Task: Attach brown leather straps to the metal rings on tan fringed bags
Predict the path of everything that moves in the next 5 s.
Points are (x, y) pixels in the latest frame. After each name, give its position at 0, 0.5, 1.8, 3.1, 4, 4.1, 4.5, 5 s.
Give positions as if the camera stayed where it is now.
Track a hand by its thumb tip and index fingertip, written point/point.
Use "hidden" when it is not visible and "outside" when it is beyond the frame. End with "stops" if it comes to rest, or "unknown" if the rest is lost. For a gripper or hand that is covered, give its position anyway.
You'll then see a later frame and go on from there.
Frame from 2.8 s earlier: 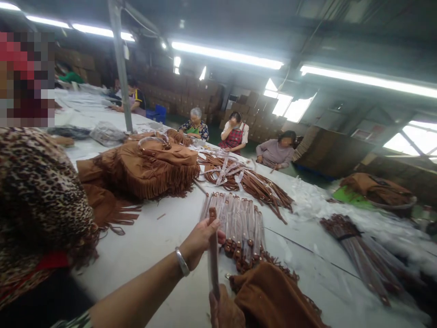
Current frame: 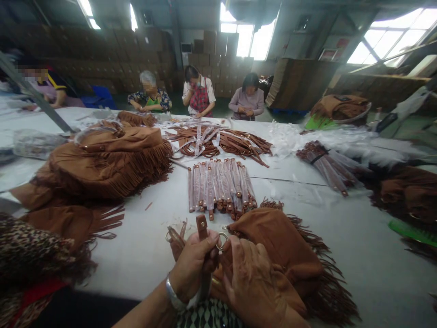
tan fringed bag: (272, 251) (282, 229) (262, 220) (260, 217) (266, 231) (266, 232) (264, 230) (259, 231)
brown leather strap in plastic sleeve: (204, 264) (212, 254) (208, 246) (211, 244) (208, 256) (214, 254) (214, 258) (213, 264)
left hand: (222, 233)/(217, 246) (229, 237)/(219, 247) (222, 241)/(218, 252) (223, 240)/(218, 253) (208, 234)/(217, 252) (212, 238)/(214, 254) (215, 244)/(207, 258) (219, 252)/(212, 264)
right hand: (228, 264)/(227, 240) (241, 264)/(232, 246) (230, 259)/(218, 238) (231, 263)/(223, 243) (229, 262)/(229, 262) (230, 262)/(230, 261) (228, 278)/(229, 271) (227, 281)/(228, 277)

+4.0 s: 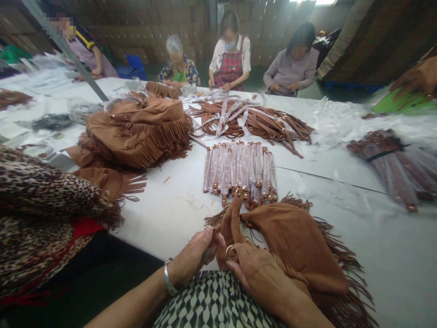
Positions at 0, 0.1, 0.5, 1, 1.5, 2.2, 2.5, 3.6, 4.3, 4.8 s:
tan fringed bag: (290, 255) (291, 256) (291, 256) (286, 256) (287, 259) (284, 259) (283, 258) (291, 246) (288, 247) (285, 248)
brown leather strap in plastic sleeve: (210, 251) (218, 249) (217, 253) (216, 260) (214, 265) (214, 268) (214, 267) (233, 227) (211, 234) (200, 220)
left hand: (214, 228)/(222, 248) (218, 233)/(218, 249) (221, 240)/(210, 250) (224, 251)/(215, 258) (220, 258)/(212, 262) (220, 265)/(210, 270) (222, 266)/(210, 273) (229, 210)/(226, 214) (202, 202)/(206, 205) (202, 211)/(205, 221)
right hand: (234, 261)/(234, 260) (234, 261)/(235, 258) (229, 278)/(232, 272) (227, 282)/(230, 278) (224, 290)/(228, 285) (223, 283)/(223, 263) (225, 277)/(229, 270) (242, 239)/(244, 241) unknown

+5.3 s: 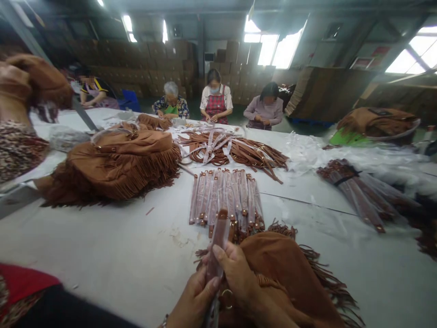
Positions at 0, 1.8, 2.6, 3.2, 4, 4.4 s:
tan fringed bag: (283, 278) (280, 281) outside (264, 288) (263, 273) (259, 283)
brown leather strap in plastic sleeve: (215, 269) outside outside (165, 327) (175, 313) (160, 316)
left hand: (221, 280)/(227, 274) (129, 252)/(117, 290) (190, 289)/(189, 277) (204, 263)/(202, 263) (205, 259)/(200, 263) (185, 259)/(179, 265)
right hand: (215, 243)/(210, 248) (226, 236)/(223, 235) (216, 271)/(215, 261) (217, 253)/(214, 258) (211, 267)/(203, 276) (205, 271)/(210, 287)

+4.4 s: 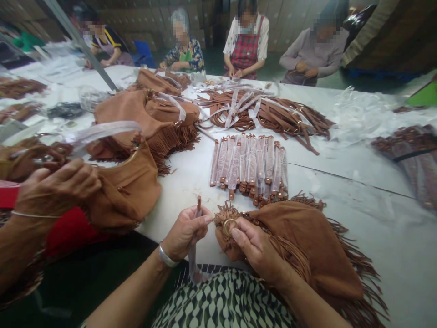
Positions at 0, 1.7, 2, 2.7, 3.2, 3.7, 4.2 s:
tan fringed bag: (297, 251) hidden (303, 256) (300, 244) (293, 237) (290, 241) (293, 245)
brown leather strap in plastic sleeve: (193, 255) hidden (195, 263) (202, 249) (199, 240) (195, 246) (198, 251)
left hand: (213, 215)/(207, 220) (233, 168)/(237, 176) (223, 217)/(220, 222) (229, 207)/(222, 215) (230, 213)/(223, 220) (226, 212)/(217, 224) (231, 224)/(222, 235)

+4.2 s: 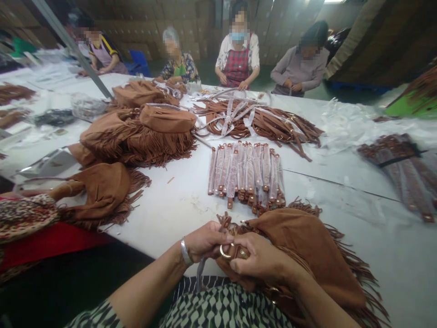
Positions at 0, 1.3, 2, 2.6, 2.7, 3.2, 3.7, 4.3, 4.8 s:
tan fringed bag: (297, 257) (296, 256) (303, 246) (306, 262) (305, 261) (302, 255) stops
brown leather strap in plastic sleeve: (201, 269) (202, 273) (208, 260) (197, 275) (195, 275) (192, 269) (191, 264) (195, 269) (202, 265)
left hand: (234, 237)/(225, 249) (234, 234)/(230, 242) (247, 244)/(240, 247) (229, 235)/(219, 244) (229, 238)/(217, 246) (223, 238)/(214, 246) (219, 233)/(214, 240) (228, 244)/(220, 245) (236, 243)/(230, 246)
right hand: (240, 262)/(233, 263) (236, 250)/(234, 225) (252, 250)/(243, 239) (244, 247)/(242, 228) (243, 247)/(243, 230) (238, 249)/(236, 235) (234, 250)/(231, 241) (233, 252)/(229, 245) (237, 256)/(232, 251)

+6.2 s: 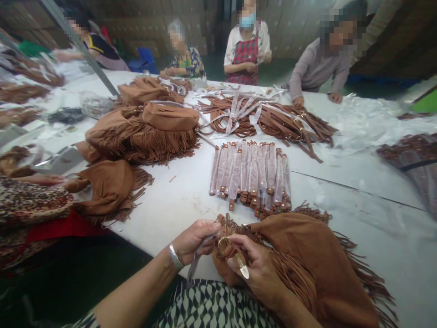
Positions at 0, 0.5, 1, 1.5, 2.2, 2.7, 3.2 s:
tan fringed bag: (304, 264) (310, 284) outside hidden (303, 311) (322, 275) (335, 294)
brown leather strap in plastic sleeve: (195, 259) (189, 281) (160, 294) (100, 308) (152, 319) (225, 273) (220, 286)
left hand: (221, 226)/(214, 237) (225, 239)/(215, 243) (187, 229)/(180, 237) (179, 277)/(170, 263) (222, 279)/(211, 284) (256, 259)/(243, 270) (248, 255)/(240, 268)
right hand: (230, 259)/(228, 242) (240, 273)/(233, 254) (271, 265)/(272, 245) outside/(266, 324) (233, 290)/(232, 260) (242, 275)/(245, 262) (244, 277)/(247, 266)

